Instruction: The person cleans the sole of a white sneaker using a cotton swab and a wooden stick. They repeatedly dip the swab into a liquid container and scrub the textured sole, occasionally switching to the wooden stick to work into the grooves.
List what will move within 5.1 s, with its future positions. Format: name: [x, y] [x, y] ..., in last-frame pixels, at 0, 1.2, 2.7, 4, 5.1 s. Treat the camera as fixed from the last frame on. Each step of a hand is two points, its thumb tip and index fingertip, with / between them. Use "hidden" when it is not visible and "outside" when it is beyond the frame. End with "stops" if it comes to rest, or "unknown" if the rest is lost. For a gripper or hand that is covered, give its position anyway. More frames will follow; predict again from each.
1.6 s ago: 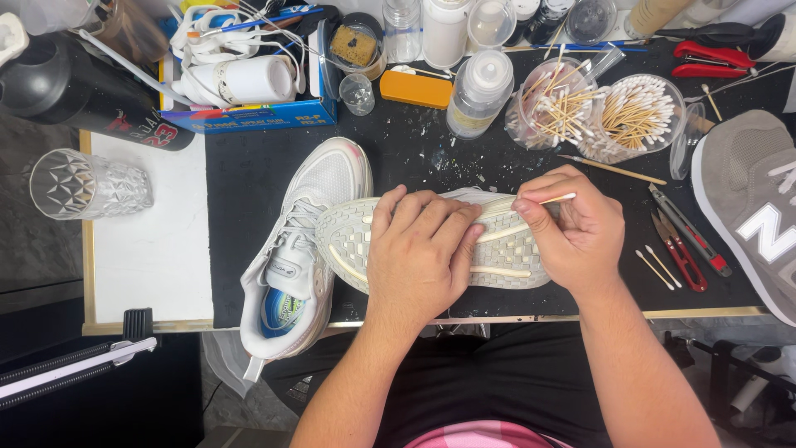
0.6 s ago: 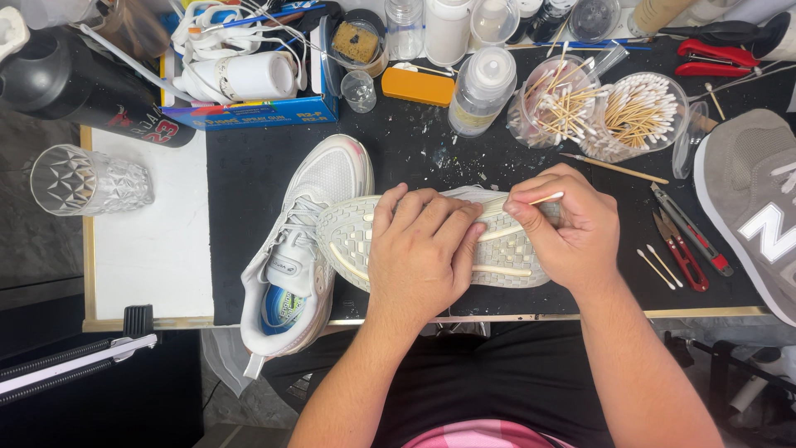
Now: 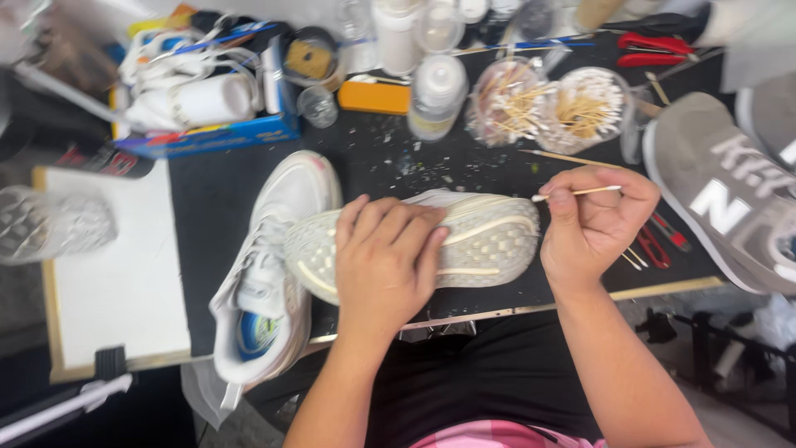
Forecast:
cotton swab: [577, 192] [566, 201] [561, 217] stops
wooden stick tool: [572, 159] [553, 166] [523, 170] [508, 164] [519, 197]
right hand: [550, 189]/[590, 179] [581, 176]/[582, 173] [473, 196]/[479, 189] [468, 196]/[480, 180] [467, 201]/[477, 194]

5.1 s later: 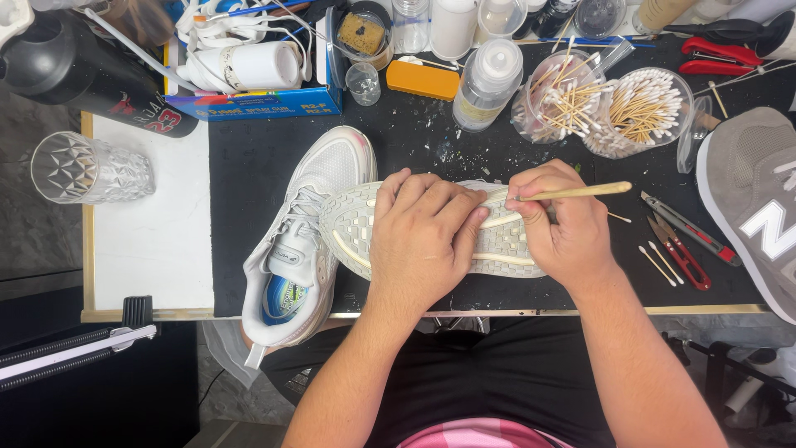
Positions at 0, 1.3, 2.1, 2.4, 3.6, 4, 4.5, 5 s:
wooden stick tool: [570, 193] [597, 189] [592, 180] [593, 179] [572, 216] [527, 194] [551, 192] [561, 197]
right hand: [513, 193]/[525, 187] [513, 195]/[531, 185] [515, 196]/[534, 182] [514, 195]/[535, 181] [501, 207]/[516, 201] [504, 202]/[503, 201] [507, 192]/[508, 192] [505, 195]/[510, 193]

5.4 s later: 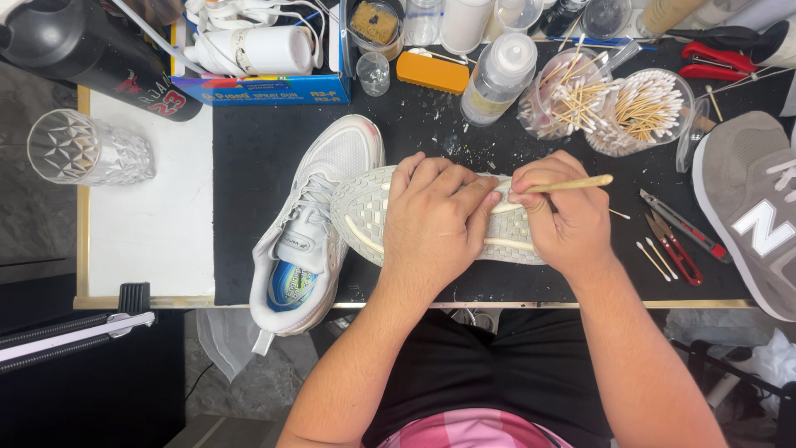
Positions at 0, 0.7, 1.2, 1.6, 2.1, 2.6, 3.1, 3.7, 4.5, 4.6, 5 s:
white sneaker with textured grey sole: [451, 215] [455, 219] [457, 219] [459, 219] [457, 222] [469, 219] stops
cotton swab: [612, 212] [612, 212] [612, 212] [612, 212] [612, 212] [612, 212] [612, 212] [611, 193] hidden hidden hidden
wooden stick tool: [562, 185] [568, 188] [605, 236] [610, 223] [650, 209] [592, 174] [601, 155] stops
left hand: [493, 196]/[491, 184] [492, 199]/[492, 185] [495, 200]/[494, 186] [497, 200]/[495, 187] [496, 201]/[496, 187] [509, 207]/[502, 189] stops
right hand: [517, 186]/[520, 186] [515, 187]/[521, 185] [524, 200]/[545, 206] [528, 195]/[550, 198] [559, 187]/[597, 181] [608, 206]/[614, 186] [643, 181]/[646, 169] [611, 205]/[624, 200] [697, 61]/[695, 43] [697, 77]/[700, 64] [622, 106]/[649, 83]

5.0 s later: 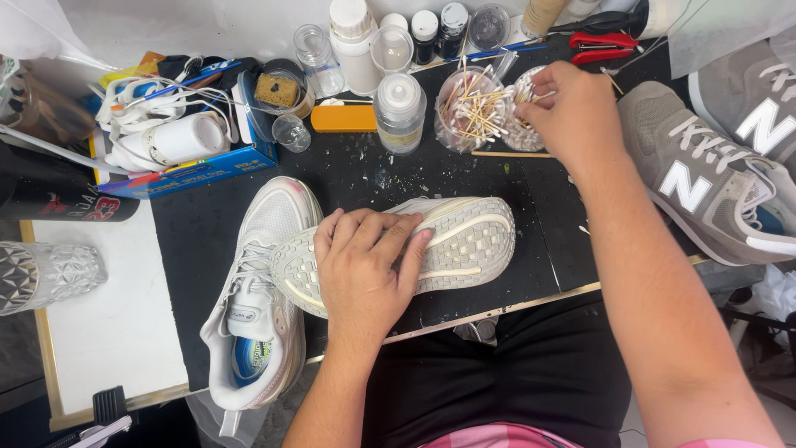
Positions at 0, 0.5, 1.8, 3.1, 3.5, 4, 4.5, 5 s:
small bunch of cotton swabs: [537, 100] [531, 101] [564, 94] [526, 177] [524, 180] stops
cotton swab: hidden hidden hidden hidden [460, 128] [439, 84] [454, 107] [464, 207]
left hand: [426, 232]/[416, 217] [427, 232]/[415, 217] [425, 232]/[417, 219] [422, 231]/[412, 217] [423, 230]/[411, 218] [419, 228]/[409, 214] [420, 253]/[401, 226] [421, 251]/[404, 228]
right hand: [520, 109]/[537, 84] [513, 109]/[527, 96] [579, 93]/[580, 79] [545, 182]/[548, 177] [470, 135]/[481, 133] [431, 78]/[451, 79] [454, 104]/[473, 100] [461, 206]/[476, 193]

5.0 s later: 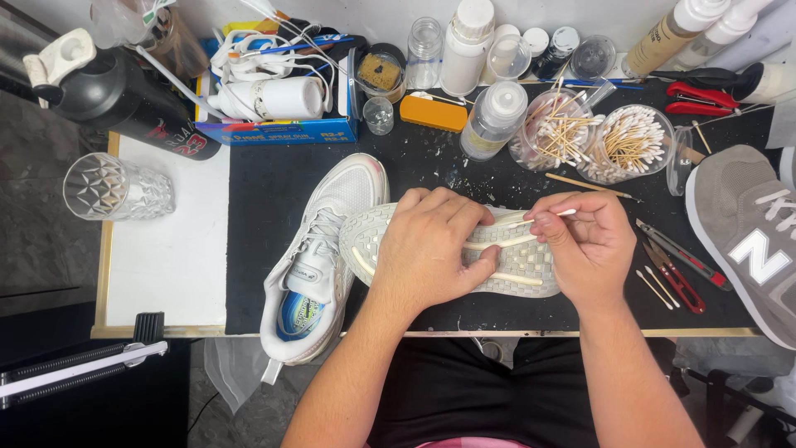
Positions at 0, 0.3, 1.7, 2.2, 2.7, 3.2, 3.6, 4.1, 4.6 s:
cotton swab: [542, 219] [538, 217] [534, 224] [531, 223] [540, 227] [532, 227] stops
right hand: [540, 217]/[560, 208] [535, 215]/[554, 207] [509, 223]/[517, 219] stops

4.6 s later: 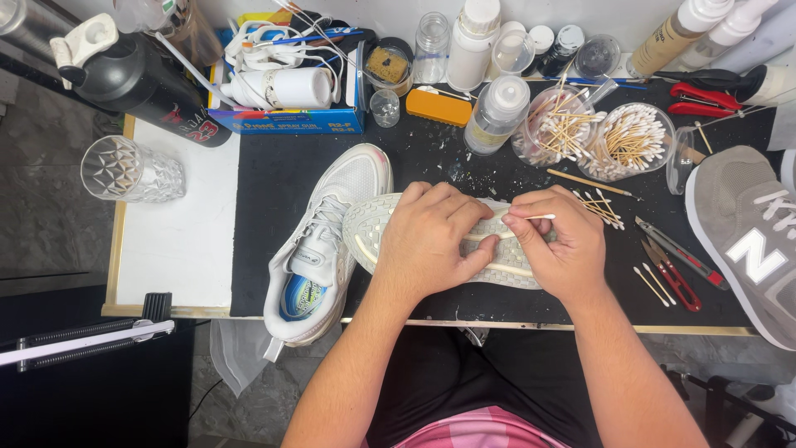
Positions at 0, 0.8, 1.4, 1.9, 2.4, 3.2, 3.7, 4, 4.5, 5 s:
cotton swab: [529, 218] [524, 230] [520, 231] [520, 231] [534, 224] [557, 214] [537, 222] [535, 225] [531, 231] [540, 237]
right hand: [505, 217]/[514, 213] [505, 221]/[513, 217] [506, 226]/[515, 216] [514, 232]/[518, 223] [512, 235]/[513, 227] [532, 221]/[541, 198] [524, 221]/[529, 215] [520, 222]/[526, 218] [519, 223]/[524, 220] [524, 232]/[528, 229]

